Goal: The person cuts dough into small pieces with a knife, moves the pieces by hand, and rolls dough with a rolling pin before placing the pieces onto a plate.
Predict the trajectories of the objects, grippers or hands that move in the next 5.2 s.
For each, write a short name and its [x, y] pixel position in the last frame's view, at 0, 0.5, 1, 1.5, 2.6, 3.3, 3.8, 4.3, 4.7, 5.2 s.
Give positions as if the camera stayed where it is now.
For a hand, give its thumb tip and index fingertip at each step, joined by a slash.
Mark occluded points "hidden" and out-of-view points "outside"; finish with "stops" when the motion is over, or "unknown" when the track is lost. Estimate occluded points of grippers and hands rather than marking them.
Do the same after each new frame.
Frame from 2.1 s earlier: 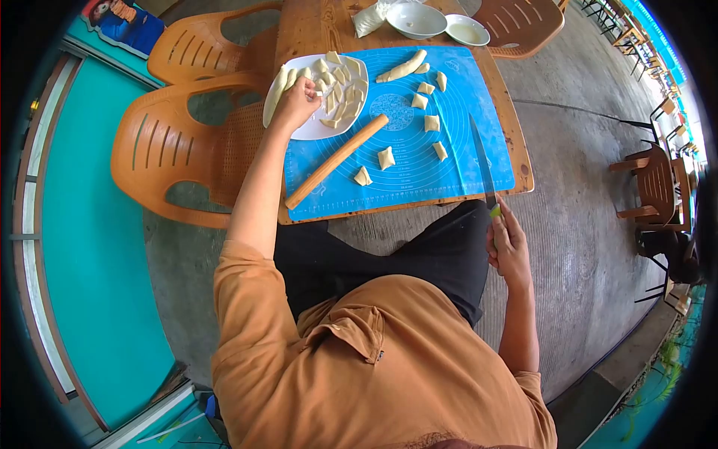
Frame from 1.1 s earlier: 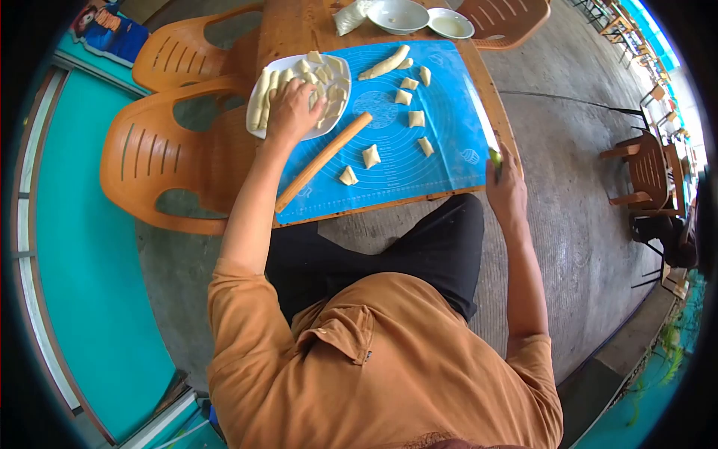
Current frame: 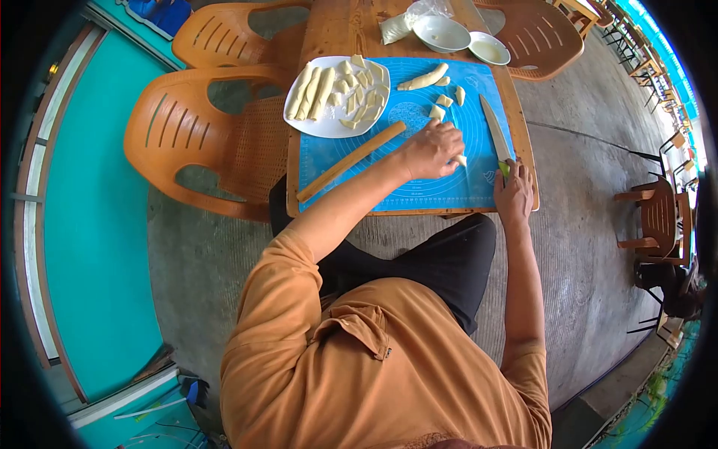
knife with green handle: [498, 139] [499, 139] [498, 139] [498, 140] [498, 142] [500, 144] [503, 146] [462, 189] [447, 198] [446, 200]
small oblong dough piece: [460, 161] [417, 141] [374, 125] [334, 113] stops
pillow-shaped dough piece: [400, 163] [400, 163] [400, 163] [400, 163] [403, 162] [426, 162] [434, 165] stops
left hand: [453, 160]/[453, 152] [339, 110]/[331, 106] [337, 113]/[330, 106] [348, 139]/[342, 134] [404, 170]/[403, 147] [430, 175]/[425, 145] [437, 172]/[436, 151] [432, 176]/[430, 161] stops
right hand: [500, 169]/[510, 157] [500, 168]/[510, 156] [500, 169]/[510, 156] [499, 168]/[510, 156] [501, 177]/[515, 164] [502, 176]/[514, 162] [508, 180]/[516, 167] [473, 232]/[479, 212] [455, 245]/[464, 220] [453, 248]/[462, 219]

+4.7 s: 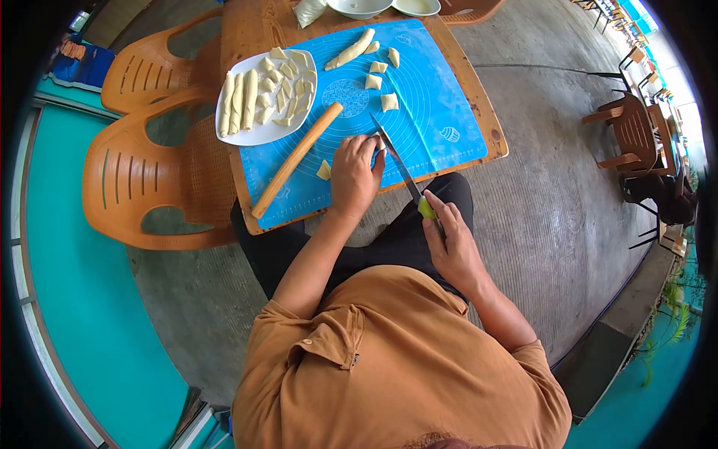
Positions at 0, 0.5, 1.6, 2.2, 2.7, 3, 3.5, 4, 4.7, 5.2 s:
knife with green handle: [404, 172] [403, 174] [398, 174] [400, 176] [406, 183] [411, 165] [443, 139] [459, 121] [464, 98] [464, 99]
pillow-shaped dough piece: [379, 143] [380, 141] [379, 139] hidden hidden hidden [377, 140] [377, 136] [388, 148] [387, 178]
left hand: [383, 148]/[378, 138] [382, 146]/[376, 138] [381, 144]/[375, 136] [381, 144]/[377, 135] [380, 144]/[376, 135] [381, 144]/[376, 135] [386, 146]/[374, 126] [386, 142]/[375, 125] [392, 155]/[388, 121] [384, 191]/[383, 130]
right hand: [426, 219]/[429, 190] [425, 223]/[427, 189] [420, 223]/[421, 187] [416, 223]/[418, 187] [418, 223]/[422, 186] [431, 213]/[434, 179] [459, 190]/[460, 160] [467, 155]/[470, 133] [466, 125]/[473, 106] [465, 125]/[471, 105]

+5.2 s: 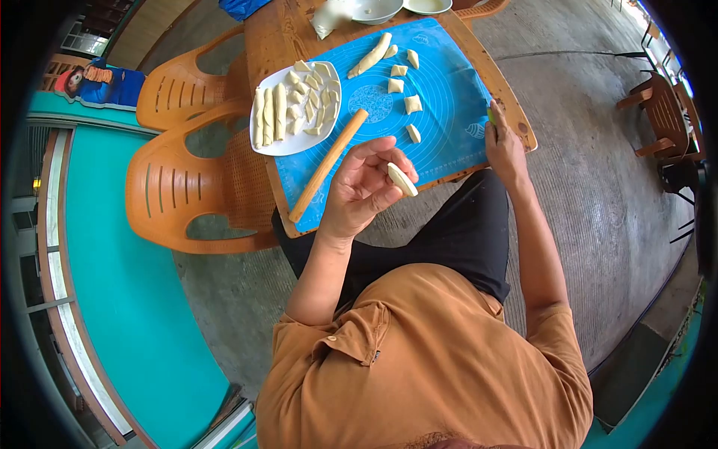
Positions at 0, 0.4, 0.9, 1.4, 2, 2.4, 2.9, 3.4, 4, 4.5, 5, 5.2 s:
knife with green handle: [485, 94] [480, 95] [480, 96] [479, 95] [478, 95] [479, 92] [471, 89] [463, 107] stops
pillow-shaped dough piece: [402, 180] [348, 153] [290, 133] [293, 134] [298, 135] stops
narrow half piece of dough: [413, 134] [413, 134] [413, 134] [413, 134] [413, 134] [413, 134] [413, 134] [413, 134] [408, 132] [322, 92] [287, 68] [277, 69]
left hand: [398, 193]/[392, 135] [348, 160]/[338, 131] [298, 138]/[293, 114] [299, 138]/[299, 118] [299, 138]/[294, 128] [295, 139]/[288, 134] [312, 165]/[307, 158] [243, 195]/[247, 188] [250, 204]/[253, 200] [262, 204]/[266, 200] stops
right hand: [489, 121]/[493, 100] [488, 120]/[493, 98] [487, 120]/[492, 99] [488, 120]/[492, 99] [487, 121]/[492, 100] [486, 118]/[496, 95] [481, 120]/[492, 96] [409, 135]/[423, 123] [404, 133]/[415, 125] [319, 93]/[328, 89] [283, 61]/[285, 62] [277, 72]/[278, 60]

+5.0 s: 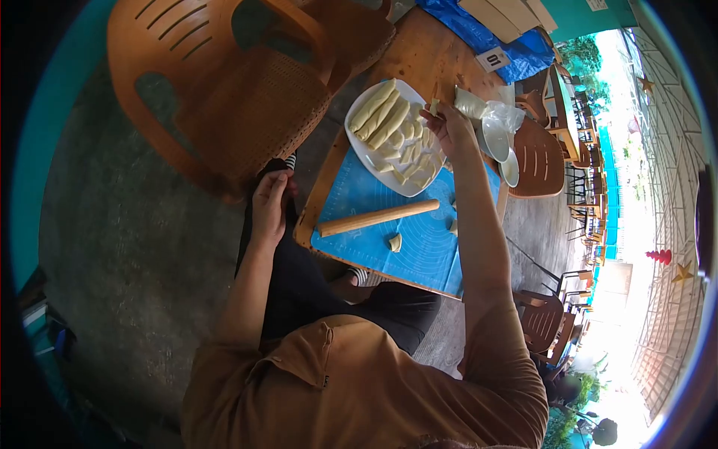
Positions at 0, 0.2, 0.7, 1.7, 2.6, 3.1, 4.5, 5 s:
knife with green handle: [487, 264] [487, 264] [487, 264] [487, 264] [487, 264] [487, 264] [487, 264] [500, 257]
narrow half piece of dough: [433, 108] [423, 94] [413, 98] stops
triangular dough piece: [395, 242] [395, 242] [395, 242] [395, 242] [393, 241] [410, 250] [427, 243] [421, 242]
right hand: [438, 101]/[432, 98] [419, 94]/[427, 86] [409, 96]/[417, 91] [481, 205]/[483, 203] [395, 247]/[411, 243] [410, 256]/[424, 245] [471, 272]/[484, 267] [483, 272]/[493, 264]

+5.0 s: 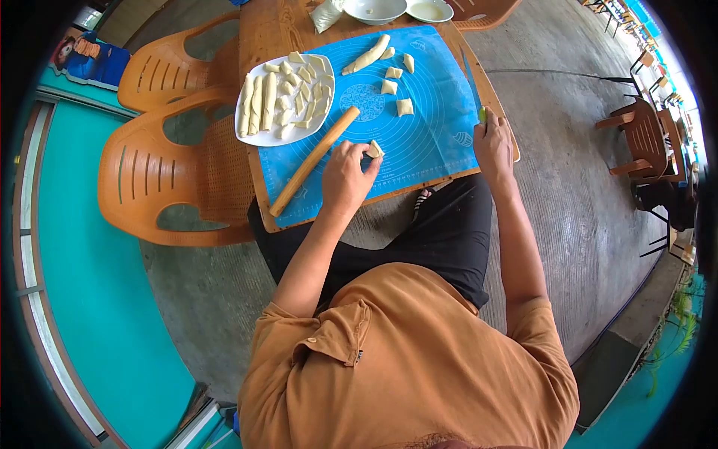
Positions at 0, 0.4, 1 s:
knife with green handle: [475, 92] [439, 132] [394, 184]
right hand: [481, 122]/[488, 105] [462, 172]/[463, 153] [428, 228]/[427, 198]

